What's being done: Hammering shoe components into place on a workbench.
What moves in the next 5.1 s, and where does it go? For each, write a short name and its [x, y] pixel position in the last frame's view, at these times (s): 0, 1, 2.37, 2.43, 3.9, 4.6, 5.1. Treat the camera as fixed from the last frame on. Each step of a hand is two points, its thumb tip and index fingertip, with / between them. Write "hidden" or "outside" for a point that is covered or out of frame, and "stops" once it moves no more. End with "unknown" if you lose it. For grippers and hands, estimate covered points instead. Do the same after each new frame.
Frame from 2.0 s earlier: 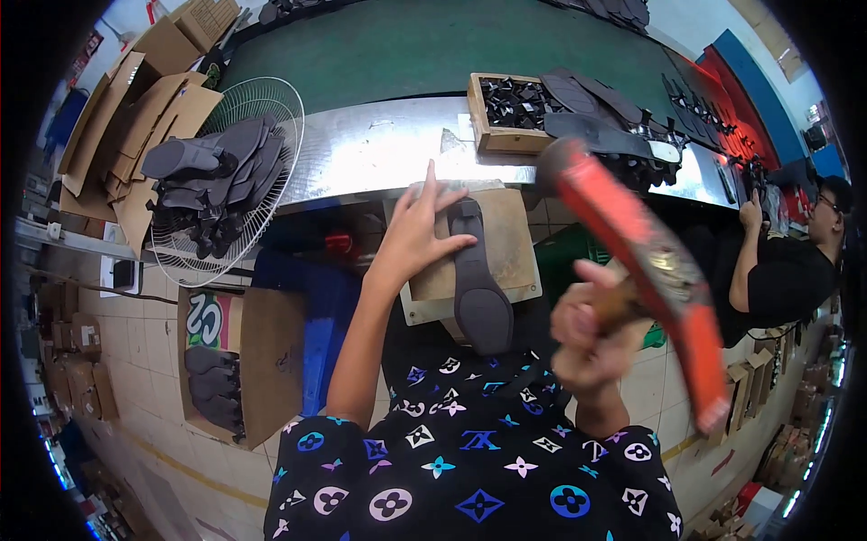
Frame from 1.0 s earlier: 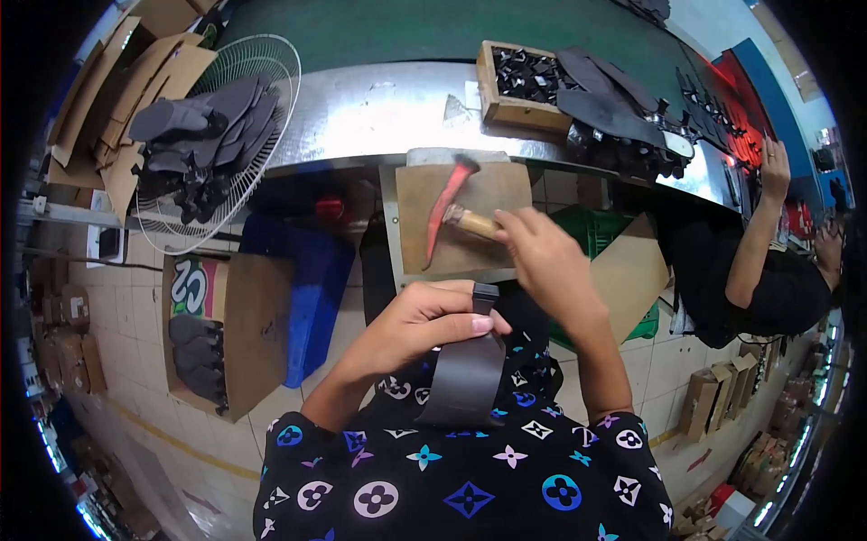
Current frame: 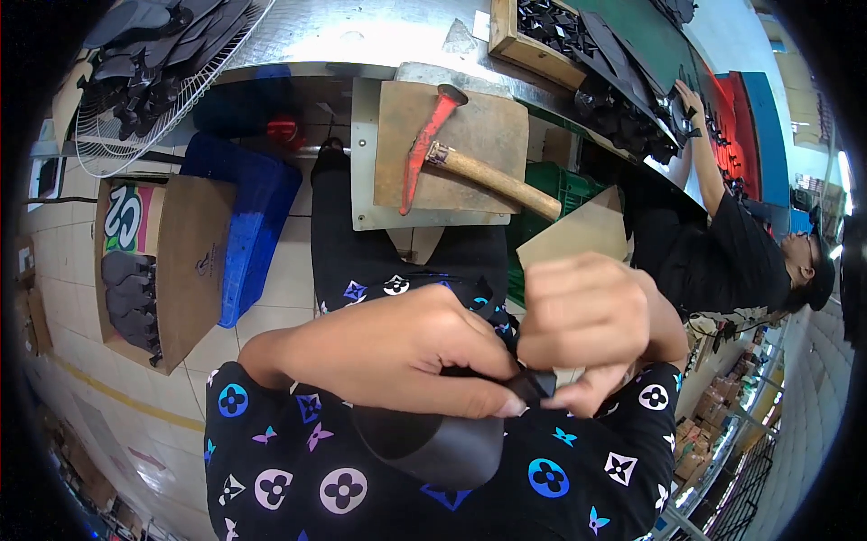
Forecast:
red-headed hammer with wooden handle: [458, 162] [458, 162] [458, 162] [458, 162] [458, 162] [550, 294] [584, 277]
dark gray heeled shoe sole: [440, 444] [438, 336] [141, 9] stops
dark gray heeled shoe sole: hidden hidden [691, 87] [720, 90] [419, 95] [434, 159] [439, 157]
left hand: [495, 417]/[498, 400] [524, 274]/[512, 274] [504, 159]/[503, 120] [493, 146]/[497, 101] [383, 24]/outside [422, 97]/[396, 31] [486, 3]/outside
right hand: [539, 393]/[528, 354] [541, 262]/[523, 228] [704, 109]/[712, 111] [720, 103]/[730, 104] [457, 207]/[490, 160] [531, 285]/[528, 299] [552, 265]/[543, 265]

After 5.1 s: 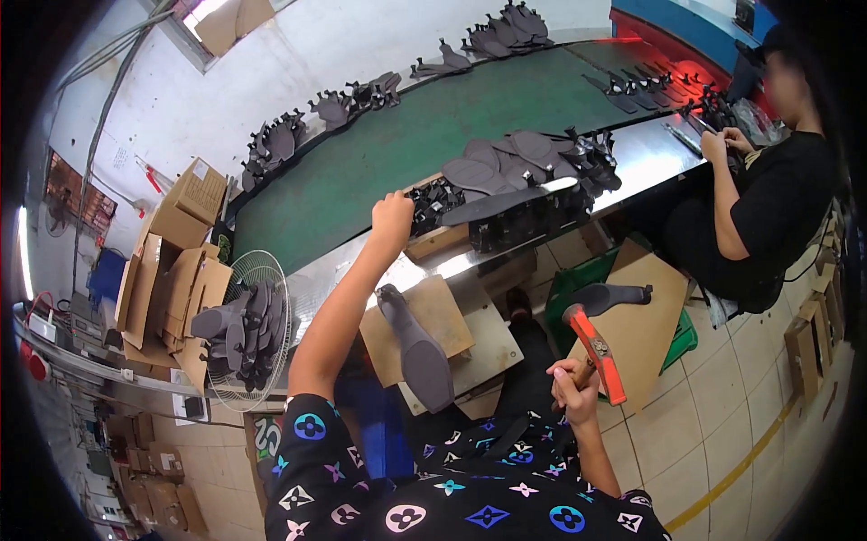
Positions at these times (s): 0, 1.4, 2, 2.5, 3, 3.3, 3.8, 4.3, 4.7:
red-headed hammer with wooden handle: [593, 360] [406, 274] [402, 266] [427, 290] [431, 318] [422, 290] [434, 342] stops
dark gray heeled shoe sole: [417, 352] [441, 359] [448, 359] [451, 361] [460, 359] [462, 419] [479, 468] [479, 468] [465, 441]
small black heel tip: hidden [403, 298] [408, 300] [406, 304] [408, 334] [410, 358] [414, 393] [421, 392] [424, 360]
left hand: [402, 217]/[399, 211] [411, 310]/[401, 296] [407, 310]/[402, 294] [413, 319]/[382, 284] [419, 324]/[408, 301] [411, 375]/[417, 363] [416, 410]/[448, 418] [422, 406]/[442, 424] [427, 374]/[446, 386]
right hand: [556, 370]/[552, 374] [405, 296]/[404, 286] [412, 305]/[411, 277] [420, 338]/[408, 304] [436, 343]/[422, 315] [435, 313]/[420, 281] [409, 383]/[398, 402] [424, 378]/[417, 400] [433, 346]/[417, 362]

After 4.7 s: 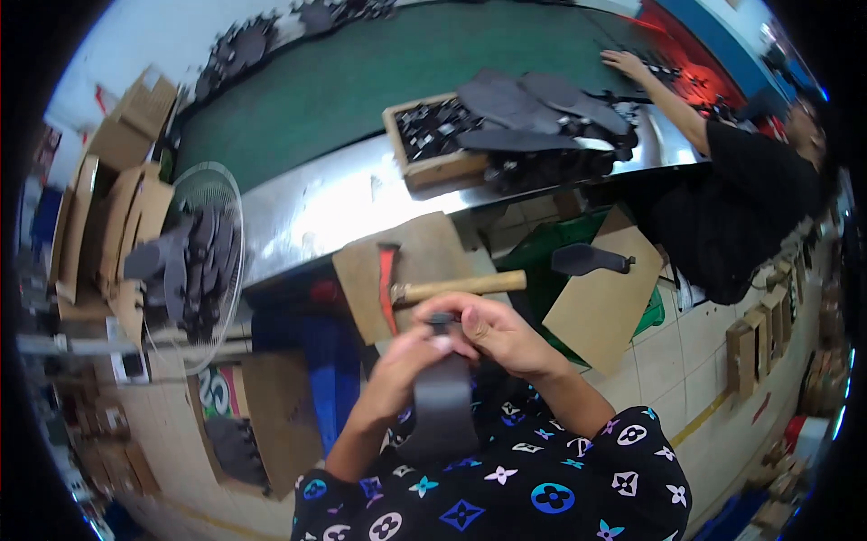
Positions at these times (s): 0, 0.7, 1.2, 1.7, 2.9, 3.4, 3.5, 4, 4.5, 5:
red-headed hammer with wooden handle: [427, 289] [427, 289] [427, 289] [563, 329] [607, 253] [422, 204] [401, 214] [391, 239] [427, 255] [517, 242]
dark gray heeled shoe sole: [442, 399] [157, 258] stops
dark gray heeled shoe sole: hidden [523, 142] [355, 320] [413, 307] [413, 307] [431, 307] [438, 310] [442, 316] [441, 315] [434, 312]
small black heel tip: hidden hidden hidden hidden [494, 304] [403, 235] [401, 239] stops
left hand: [444, 338]/[463, 352] [364, 254]/[290, 197] [316, 273]/[316, 255] [408, 162]/[412, 146] [426, 271]/[386, 239] [407, 245]/[396, 230] [408, 247]/[395, 229] [406, 254]/[394, 240] [409, 260]/[406, 241] [414, 272]/[358, 208]
right hand: [464, 307]/[426, 320] [566, 126]/[549, 96] [446, 311]/[459, 251] [545, 343]/[544, 356] [508, 316]/[499, 303] [410, 239]/[410, 226] [408, 241]/[409, 228] [416, 250]/[409, 236] [448, 296]/[440, 263] [492, 301]/[495, 258]

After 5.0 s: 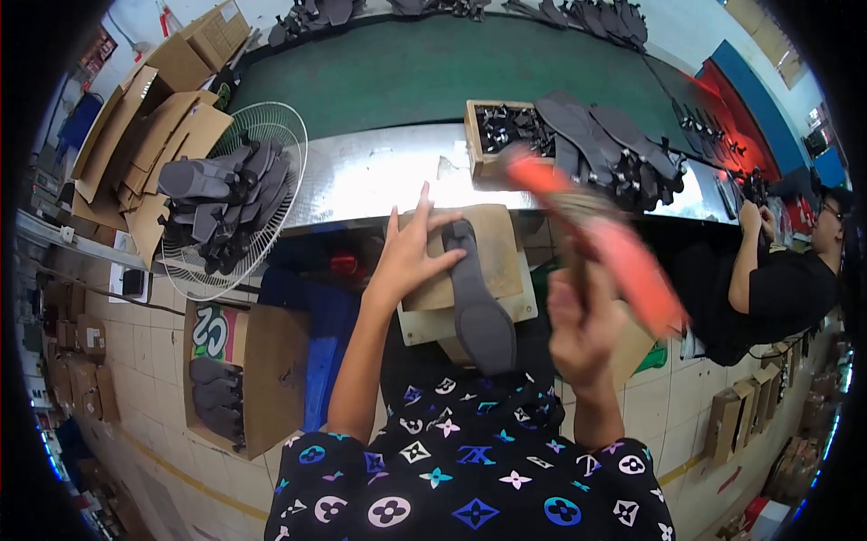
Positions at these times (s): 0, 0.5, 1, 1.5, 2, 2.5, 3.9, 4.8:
red-headed hammer with wooden handle: [585, 241] [511, 242] [479, 279] [479, 279] [479, 279] [479, 279] [590, 326] [607, 229]
dark gray heeled shoe sole: [477, 298] [485, 370] [479, 432] [421, 291] [260, 161] [260, 161] hidden hidden
dark gray heeled shoe sole: hidden hidden hidden hidden [597, 125] [645, 92] [467, 270] [467, 270]
small black heel tip: [459, 227] [480, 304] [499, 366] hidden hidden hidden hidden hidden
left hand: [465, 256]/[427, 182] [479, 321]/[470, 314] [499, 390]/[524, 401] [294, 250]/[317, 242] [307, 238]/[276, 215] [494, 212]/[491, 152] [494, 141]/[488, 135] [503, 296]/[526, 274]
right hand: [556, 287]/[566, 249] [526, 273]/[532, 230] [523, 360]/[470, 364] [560, 236]/[563, 213] [608, 121]/[612, 121] [672, 64]/[663, 60] [567, 332]/[565, 336] [545, 273]/[536, 264]

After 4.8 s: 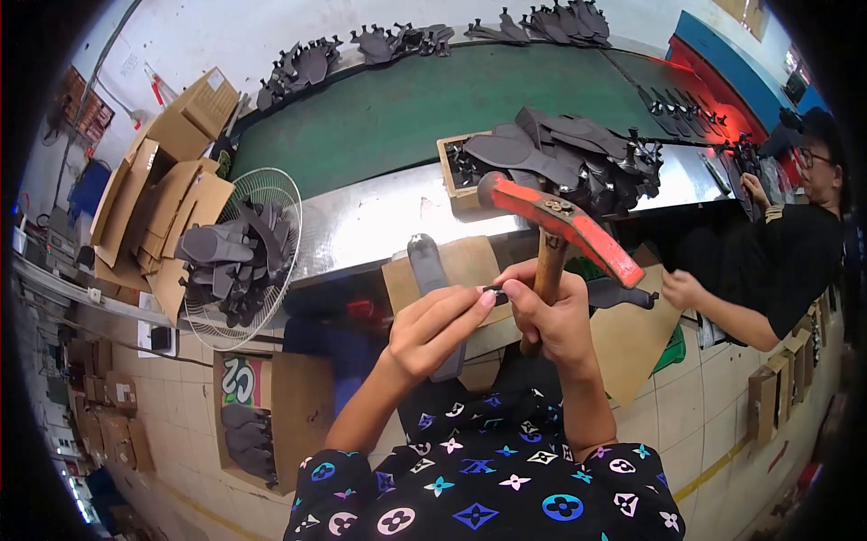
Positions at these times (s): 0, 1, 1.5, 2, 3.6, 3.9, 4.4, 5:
red-headed hammer with wooden handle: [553, 237] [483, 216] [434, 247] [434, 244] [578, 255] [495, 246] [445, 307] [445, 307]
dark gray heeled shoe sole: [432, 281] [456, 326] [457, 333] [455, 332] [455, 325] [451, 328] [423, 433] [419, 483]
small black heel tip: [493, 289] [450, 250] hidden hidden [446, 258] [444, 271] [476, 381] [502, 451]
left hand: [472, 316]/[483, 293] [446, 263]/[439, 250] [450, 267]/[437, 249] [452, 263]/[437, 249] [451, 284]/[425, 230] [438, 284]/[437, 274] [467, 402]/[491, 408] [476, 474]/[479, 468]
right hand: [506, 289]/[500, 282] [463, 251]/[464, 244] [462, 261]/[452, 244] [466, 259]/[455, 243] [504, 296]/[504, 267] [497, 288]/[496, 257] [482, 383]/[463, 364] [495, 459]/[481, 430]

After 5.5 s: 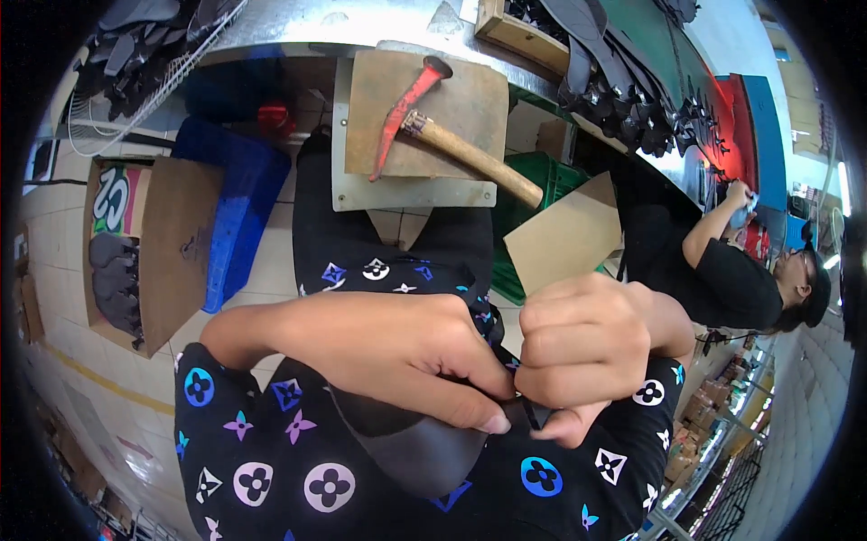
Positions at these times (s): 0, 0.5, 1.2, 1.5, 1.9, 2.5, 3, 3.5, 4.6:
red-headed hammer with wooden handle: [436, 137] [436, 137] [436, 137] [436, 137] [436, 137] [436, 137] [524, 278] [533, 229] [562, 77]
dark gray heeled shoe sole: [417, 449] [438, 433] [485, 362] [402, 283] outside stops
dark gray heeled shoe sole: [585, 32] [585, 32] [585, 32] [585, 32] [595, 37] [350, 136] [408, 135] [402, 129] [411, 137]
small black heel tip: [534, 414] [537, 341] [507, 250] [435, 161] hidden hidden hidden hidden hidden
left hand: [477, 430]/[487, 416] [504, 377]/[452, 368] [499, 287]/[504, 284] [439, 189]/[449, 210] unknown
right hand: [535, 431]/[529, 375] [557, 381]/[519, 315] [521, 261]/[494, 223] [535, 193]/[511, 187] [641, 95]/[653, 100] [424, 140]/[533, 50] [515, 285]/[514, 287] [518, 241]/[516, 234] [514, 76]/[515, 74]

